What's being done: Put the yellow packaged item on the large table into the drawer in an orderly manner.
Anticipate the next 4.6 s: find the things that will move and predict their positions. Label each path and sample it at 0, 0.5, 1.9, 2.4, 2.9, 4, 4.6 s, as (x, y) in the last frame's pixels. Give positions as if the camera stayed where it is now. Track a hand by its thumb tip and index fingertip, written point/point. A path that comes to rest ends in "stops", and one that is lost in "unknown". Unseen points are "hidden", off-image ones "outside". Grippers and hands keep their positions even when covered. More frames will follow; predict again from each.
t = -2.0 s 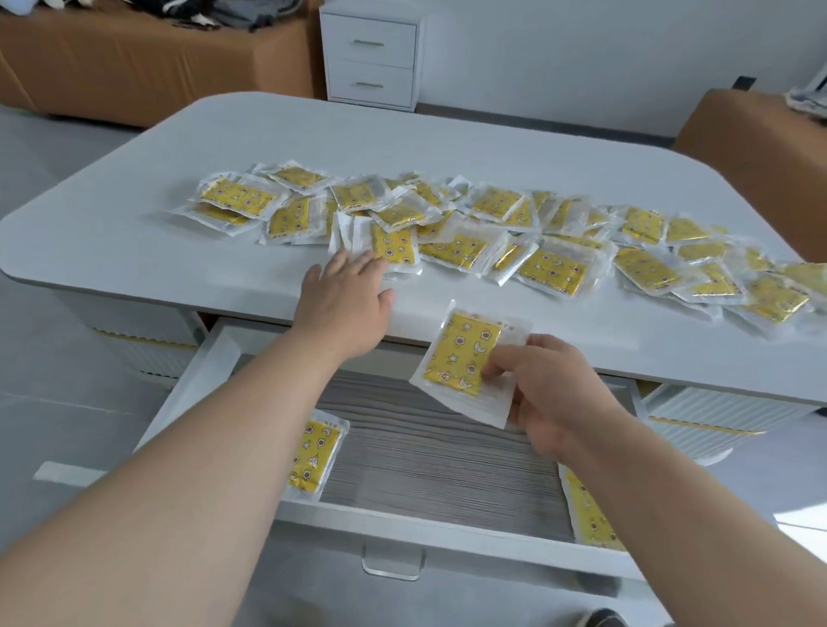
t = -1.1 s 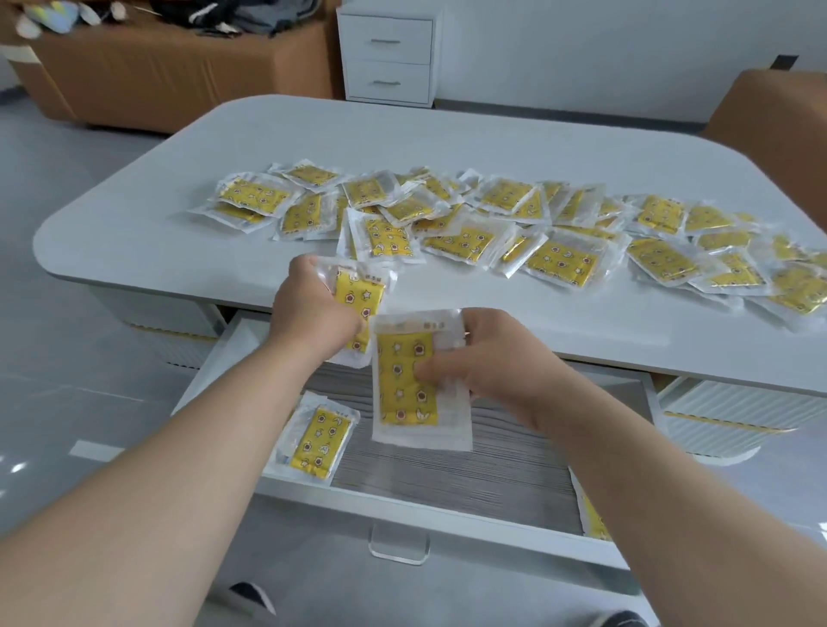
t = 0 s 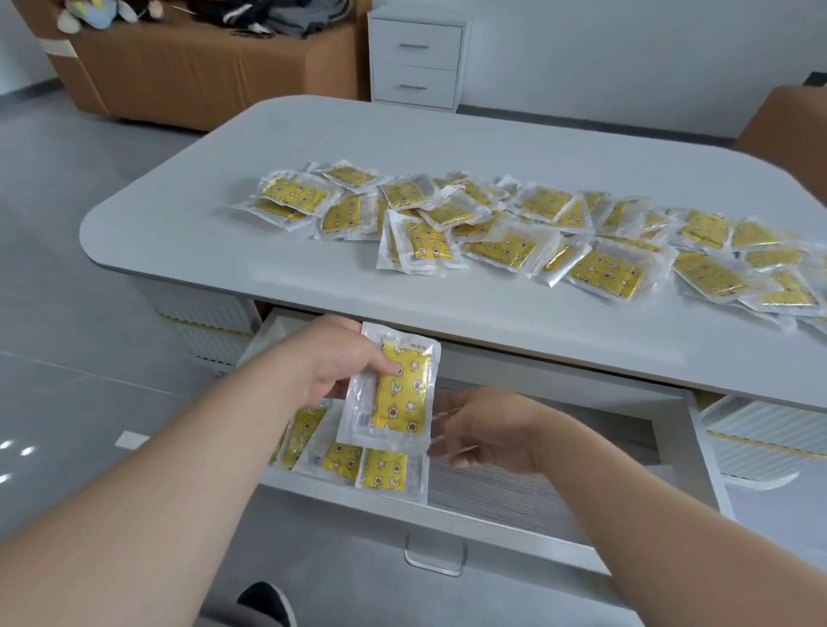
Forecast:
yellow packet in clear wrapper: (401, 385) (431, 456) (431, 465) stops
yellow packet in clear wrapper: (499, 248) (499, 248) (499, 248) (508, 260) (539, 308) (626, 355) (613, 363)
yellow packet in clear wrapper: (426, 242) (426, 242) (426, 242) (431, 250) (452, 295) (459, 319) (473, 315)
left hand: (402, 377)/(393, 357) (429, 378)/(409, 378) (468, 270)/(441, 236) (452, 270)/(436, 263) (458, 311)/(451, 293) (476, 319)/(424, 273) (486, 323)/(464, 306)
right hand: (447, 448)/(417, 426) (441, 461)/(454, 465) (505, 279)/(518, 236) (503, 279)/(512, 272) (531, 325)/(554, 308) (622, 351)/(647, 315) (607, 357)/(616, 337)

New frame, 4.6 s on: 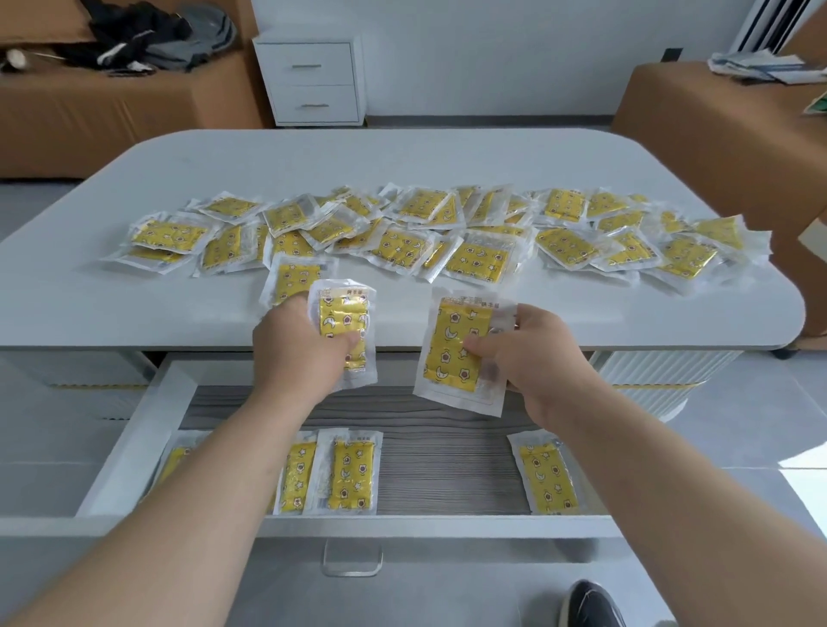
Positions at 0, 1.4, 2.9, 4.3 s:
yellow packet in clear wrapper: (457, 345) (371, 473) stops
yellow packet in clear wrapper: (342, 324) (325, 358) (415, 471) (415, 471)
yellow packet in clear wrapper: (477, 261) (477, 261) (477, 261) (470, 280)
yellow packet in clear wrapper: (296, 281) (296, 281) (296, 281) (355, 287)
left hand: (355, 329)/(332, 317) (324, 356)/(296, 325) (446, 413)/(421, 409) (386, 316)/(361, 311)
right hand: (463, 340)/(470, 320) (383, 475)/(421, 443) (492, 383)/(522, 404) (452, 308)/(480, 295)

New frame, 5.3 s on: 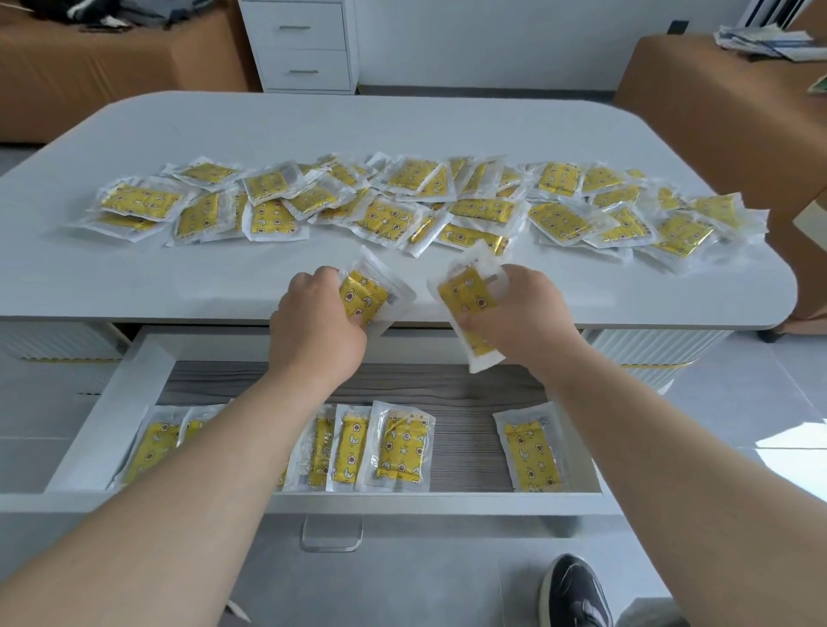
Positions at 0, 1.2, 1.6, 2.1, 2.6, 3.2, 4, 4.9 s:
yellow packet in clear wrapper: (470, 306) (436, 453) (428, 452) stops
yellow packet in clear wrapper: (364, 296) (391, 313) (455, 407) (476, 440) (475, 457) stops
left hand: (357, 311)/(342, 289) (391, 311)/(386, 302) (464, 413)/(446, 394) (481, 441)/(460, 418) (476, 447)/(453, 396) (474, 274)/(465, 276) (460, 282)/(425, 253) (506, 283)/(486, 249)
right hand: (463, 313)/(480, 295) (430, 454)/(471, 444) (533, 397)/(532, 403) (535, 423)/(515, 416) (534, 386)/(533, 399) (527, 417)/(508, 405) (527, 414)/(523, 419) (577, 270)/(558, 276)

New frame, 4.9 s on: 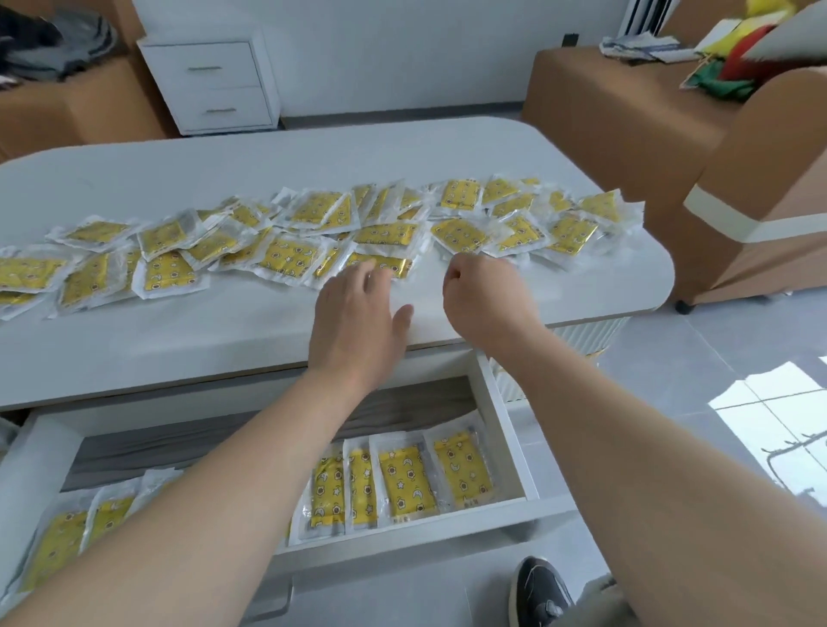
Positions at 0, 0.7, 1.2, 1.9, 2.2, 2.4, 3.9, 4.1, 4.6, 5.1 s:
yellow packet in clear wrapper: hidden hidden (523, 189) (523, 189) (523, 189) (529, 217) (509, 299) (500, 297) (461, 310) (442, 372)
yellow packet in clear wrapper: (518, 231) (515, 231) (422, 278) (391, 288) (395, 286) (395, 286) (419, 331) (414, 323) (392, 269) (360, 339)
yellow packet in clear wrapper: hidden hidden (500, 235) (438, 254) stops
yellow packet in clear wrapper: (459, 235) (444, 230) (434, 226) (369, 246) stops
left hand: (405, 305)/(384, 275) (535, 234)/(508, 206) (436, 279)/(417, 242) (358, 292)/(376, 250) (384, 295)/(380, 267) (386, 304)/(378, 267) (391, 361)/(395, 331) (410, 337)/(402, 315) (376, 285)/(366, 268) (362, 352)/(360, 336)
right hand: (467, 284)/(452, 292) (554, 207)/(576, 205) (462, 242)/(487, 225) (464, 191)/(499, 183) (472, 215)/(498, 204) (493, 238)/(511, 233) (510, 286)/(522, 286) (505, 279)/(516, 279) (457, 300)/(466, 287) (448, 367)/(435, 343)

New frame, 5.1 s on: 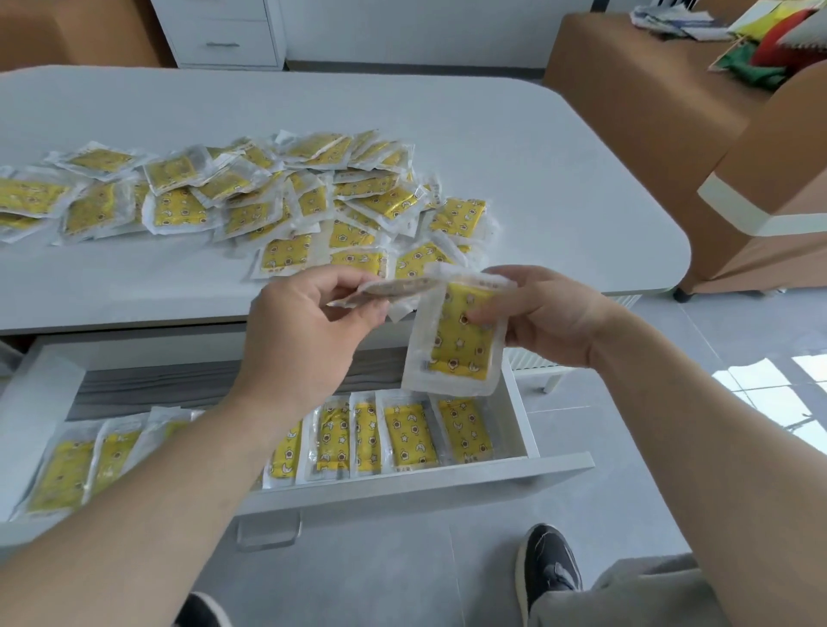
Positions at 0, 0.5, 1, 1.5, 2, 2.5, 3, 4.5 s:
yellow packet in clear wrapper: (464, 331) (469, 399) (469, 425) stops
yellow packet in clear wrapper: (392, 288) (381, 423) (369, 406) (410, 421) (429, 433) stops
yellow packet in clear wrapper: (355, 265) (355, 265) (355, 265) (355, 265) (355, 265) (355, 265) (348, 273) (347, 317)
yellow packet in clear wrapper: (421, 260) (421, 260) (421, 260) (421, 260) (421, 260) (421, 260) (420, 268) (427, 317)
left hand: (388, 303)/(390, 286) (421, 404)/(385, 417) (354, 408)/(357, 340) (403, 434)/(404, 373) (433, 447)/(413, 386) (399, 369)/(376, 373) (337, 334)/(345, 263) (353, 322)/(348, 324)
right hand: (470, 327)/(455, 303) (467, 399)/(460, 382) (470, 399)/(456, 392) (473, 383)/(453, 377) (489, 386)/(468, 379) (423, 337)/(445, 367) (407, 282)/(390, 331) (423, 322)/(432, 327)

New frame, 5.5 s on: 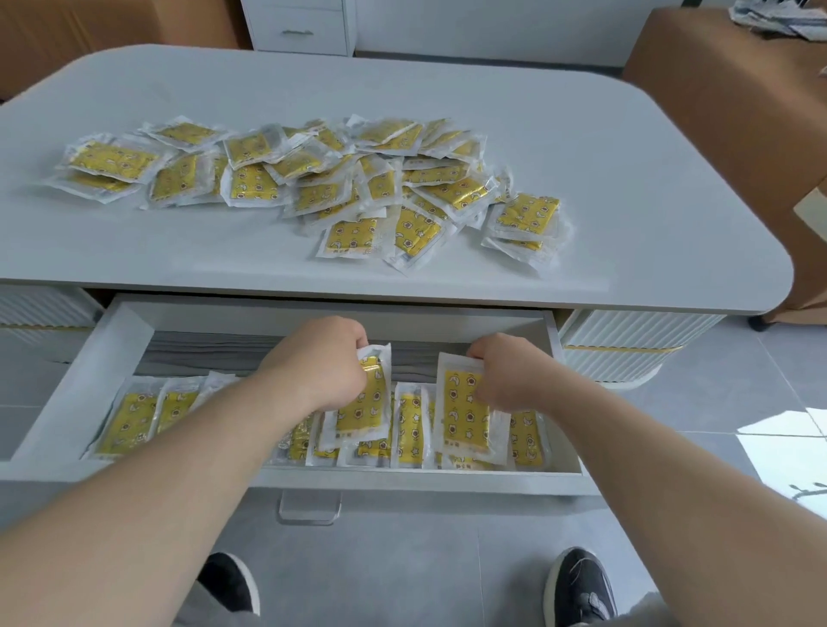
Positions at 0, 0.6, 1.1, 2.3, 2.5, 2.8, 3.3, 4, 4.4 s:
yellow packet in clear wrapper: (362, 396) (346, 411) (375, 414) (368, 424) stops
yellow packet in clear wrapper: (467, 410) (426, 429) stops
yellow packet in clear wrapper: (351, 234) (351, 234) (351, 234) (353, 233) (354, 238) (367, 256) (369, 262) (376, 263) (363, 287)
yellow packet in clear wrapper: (527, 213) (527, 213) (527, 213) (527, 213) (538, 222) (537, 224) (521, 242) (514, 254) (457, 228)
left hand: (349, 375)/(363, 362) (340, 365)/(349, 373) (373, 383)/(378, 385) (416, 289)/(374, 232) (409, 289)/(366, 245) (376, 277)/(351, 279) (370, 292)/(341, 257) (390, 287)/(351, 225) (359, 281)/(362, 276)
right hand: (488, 388)/(469, 375) (429, 425)/(430, 377) (444, 404)/(434, 360) (508, 284)/(520, 236) (490, 280)/(514, 255) (484, 280)/(499, 272) (485, 280)/(508, 251) (516, 289)/(527, 228) (456, 236)/(455, 209)

